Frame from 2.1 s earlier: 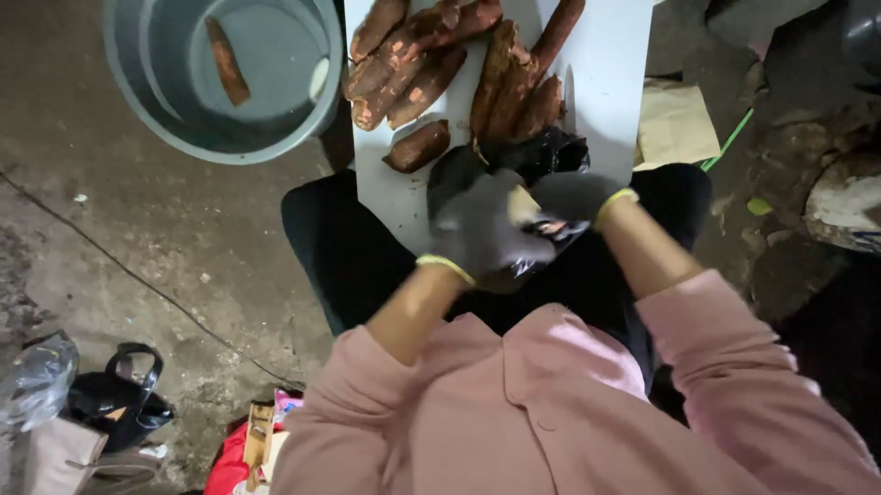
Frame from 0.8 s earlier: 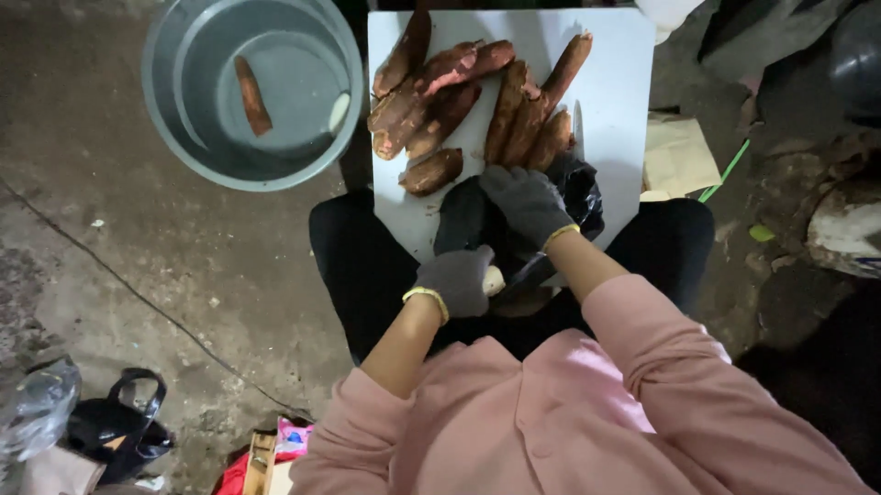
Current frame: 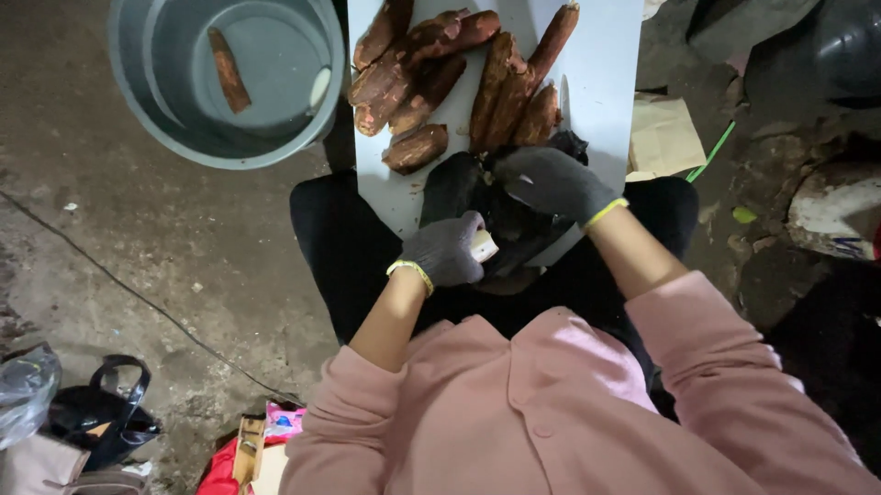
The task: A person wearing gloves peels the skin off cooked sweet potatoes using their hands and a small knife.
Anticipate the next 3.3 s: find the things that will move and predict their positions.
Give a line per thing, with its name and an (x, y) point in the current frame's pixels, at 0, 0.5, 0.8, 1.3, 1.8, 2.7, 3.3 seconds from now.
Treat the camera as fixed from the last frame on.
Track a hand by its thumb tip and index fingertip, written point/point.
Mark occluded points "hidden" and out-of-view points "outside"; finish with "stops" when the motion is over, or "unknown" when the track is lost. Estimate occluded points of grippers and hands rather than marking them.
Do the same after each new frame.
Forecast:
partly peeled sweet potato piece: (479, 245) (466, 241) (454, 237) (464, 233) (459, 243) (493, 262) (478, 240)
left hand: (475, 274)/(477, 235) (464, 269)/(465, 228) (454, 267)/(455, 223) (462, 264)/(464, 220) (460, 271)/(461, 227) (496, 264)/(492, 256) (475, 249)/(474, 229)
right hand: (502, 183)/(501, 179) (497, 183)/(468, 162) (500, 168)/(485, 168) (527, 221)/(519, 201) (497, 195)/(482, 178) (526, 143)/(526, 132) (513, 227)/(506, 203)

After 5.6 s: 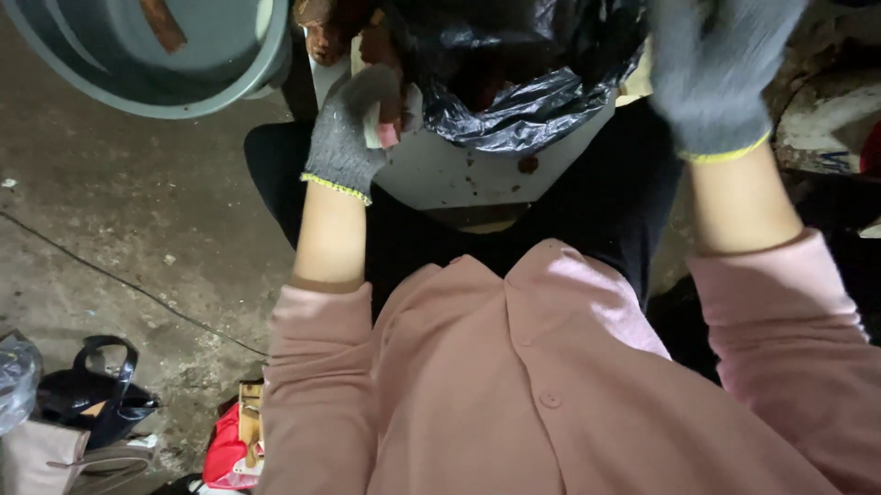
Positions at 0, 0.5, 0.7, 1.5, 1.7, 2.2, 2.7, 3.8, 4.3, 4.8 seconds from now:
partly peeled sweet potato piece: (377, 91) (398, 106) (399, 106) (475, 142) (468, 137) (455, 142) (408, 138) (430, 174) (401, 173) (390, 173)
black plastic bag: hidden (522, 64) (522, 70) (588, 49) (586, 45) (569, 48) (524, 41) (491, 152) (476, 140) (476, 140)
left hand: (365, 75)/(376, 61) (410, 88)/(405, 90) (412, 86)/(407, 83) (502, 143)/(505, 130) (496, 145)/(495, 125) (479, 139)/(477, 129) (433, 136)/(429, 123) (453, 205)/(453, 180) (426, 186)/(422, 175) (419, 178)/(418, 170)

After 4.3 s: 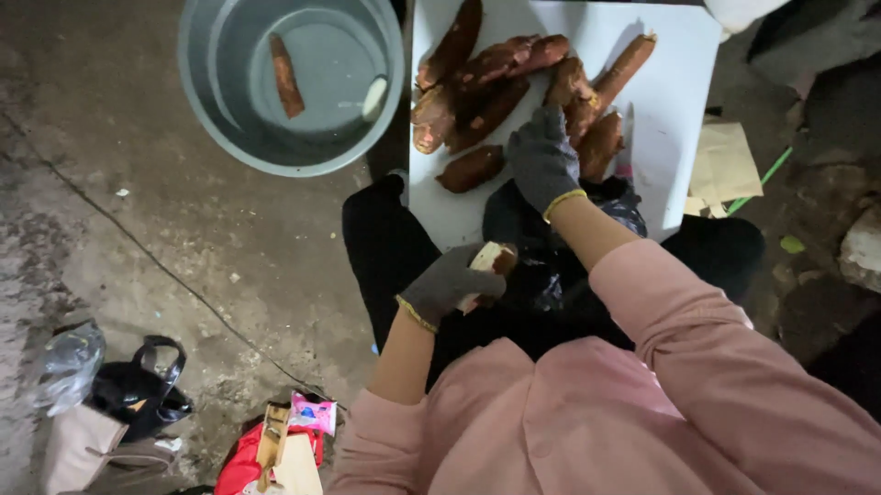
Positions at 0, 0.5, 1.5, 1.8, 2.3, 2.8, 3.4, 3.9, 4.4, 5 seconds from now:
partly peeled sweet potato piece: (487, 269) (475, 266) (463, 264) (450, 272) (476, 269) (470, 270) (448, 239) (423, 250) (457, 277) (392, 262)
black plastic bag: (557, 247) (557, 247) (551, 249) (553, 249) (547, 247) (547, 247) (544, 244) (537, 242) (559, 251) (549, 240)
long rough brown sweet potato: (560, 99) (558, 101) (547, 124) (547, 124) (552, 102) (552, 105) (535, 114) stops
left hand: (509, 287)/(504, 273) (504, 277)/(498, 264) (463, 239)/(487, 243) (489, 264)/(500, 266) (502, 283)/(505, 258) (495, 282)/(496, 262) (477, 261)/(500, 260) (463, 236)/(474, 230) (461, 290)/(466, 278) (408, 268)/(403, 247)
right hand: (509, 152)/(516, 140) (494, 150)/(505, 142) (560, 257)/(555, 249) (545, 186)/(542, 183) (482, 171)/(491, 145) (489, 151)/(496, 134) (543, 211)/(543, 197) (578, 205)/(586, 186) (603, 188)/(617, 167) (622, 168)/(634, 163)

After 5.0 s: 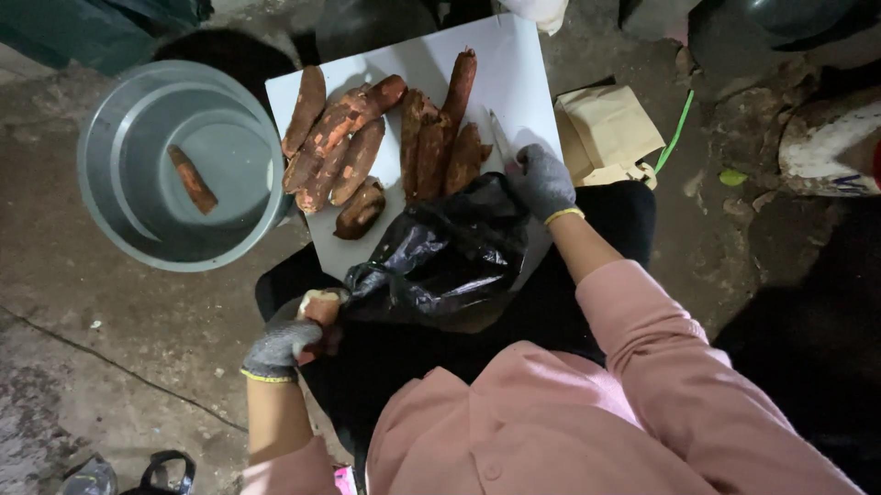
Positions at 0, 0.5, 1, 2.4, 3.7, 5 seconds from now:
partly peeled sweet potato piece: (317, 319) (323, 307) (416, 296) (334, 315) (381, 284) (390, 253)
black plastic bag: (447, 254) (440, 251) (446, 249) (443, 276) (457, 270) outside
small knife with pink handle: (507, 157) (507, 157) (507, 157) (507, 157) (507, 157) (529, 159)
left hand: (332, 320)/(327, 301) (341, 330)/(336, 285) (425, 329)/(435, 292) (351, 324)/(344, 290) (410, 292)/(401, 247) (360, 170)/(397, 145)
right hand: (506, 165)/(519, 156) (486, 161)/(489, 146) (487, 165)/(487, 155) (492, 186)/(494, 171) (458, 252)/(448, 239) (511, 179)/(511, 148)

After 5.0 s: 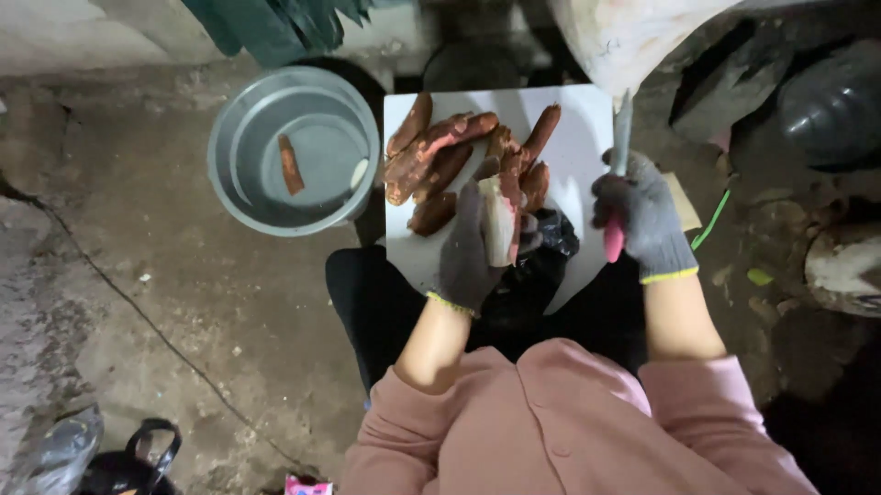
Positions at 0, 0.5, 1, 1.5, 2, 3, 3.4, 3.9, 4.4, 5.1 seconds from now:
partly peeled sweet potato piece: (500, 220) (494, 214) (480, 215) (484, 222) (489, 228) (480, 242) (434, 239) (444, 243) (487, 256) (476, 220)
black plastic bag: (534, 268) (534, 268) (534, 268) (534, 268) (534, 268) (534, 268) (534, 268) (534, 268) (520, 284) (538, 236)
small knife with pink handle: (618, 179) (550, 223) (508, 239) (506, 226) (509, 217) (536, 262) (590, 275) (509, 296) (516, 221) (663, 179)
left hand: (495, 150)/(535, 134) (497, 193)/(480, 145) (473, 202)/(454, 165) (489, 208)/(468, 179) (503, 222)/(490, 198) (477, 227)/(458, 189) (418, 217)/(423, 201) (439, 213)/(440, 210) (506, 232)/(484, 225) (487, 227)/(477, 209)
right hand: (603, 189)/(605, 168) (554, 237)/(535, 215) (515, 255)/(522, 201) (520, 250)/(520, 199) (517, 235)/(511, 184) (537, 225)/(523, 264) (585, 221)/(569, 227) (507, 302)/(510, 275) (500, 256)/(518, 235) (645, 206)/(650, 196)

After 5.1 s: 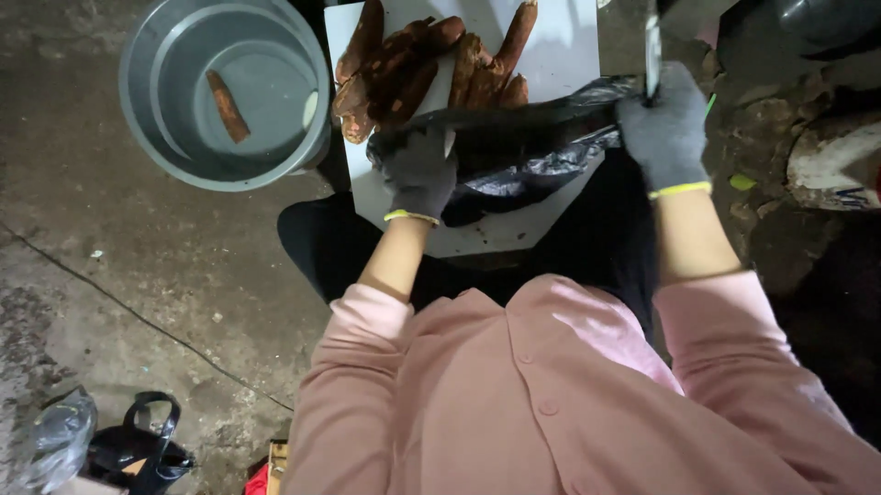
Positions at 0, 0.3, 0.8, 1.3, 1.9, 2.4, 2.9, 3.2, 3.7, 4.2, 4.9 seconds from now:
partly peeled sweet potato piece: (445, 143) (453, 153) (468, 187) (418, 160) (444, 181) (447, 196) (446, 161) (431, 171) (428, 181) (444, 188) (430, 165)
black plastic bag: (516, 151) (521, 153) (510, 205) (485, 174) (491, 180) (542, 209) stops
small knife with pink handle: (652, 71) (671, 75) (513, 139) (546, 126) (500, 186) (557, 184) (493, 224) (483, 235) (471, 222) (500, 220) (468, 197)
left hand: (458, 150)/(445, 130) (464, 157)/(447, 163) (488, 206)/(478, 153) (438, 160)/(411, 129) (469, 161)/(467, 161) (425, 177)/(467, 157) (406, 141)/(416, 85) (395, 121)/(374, 89) (404, 175)/(370, 130) (426, 180)/(396, 139) (409, 143)/(373, 99)
right hand: (633, 105)/(639, 92) (633, 102)/(656, 91) (517, 177)/(514, 130) (534, 144)/(540, 109) (526, 223)/(497, 167) (539, 176)/(517, 146) (502, 231)/(486, 136) (473, 241)/(469, 146) (481, 225)/(470, 147) (497, 228)/(477, 164) (481, 213)/(471, 138)

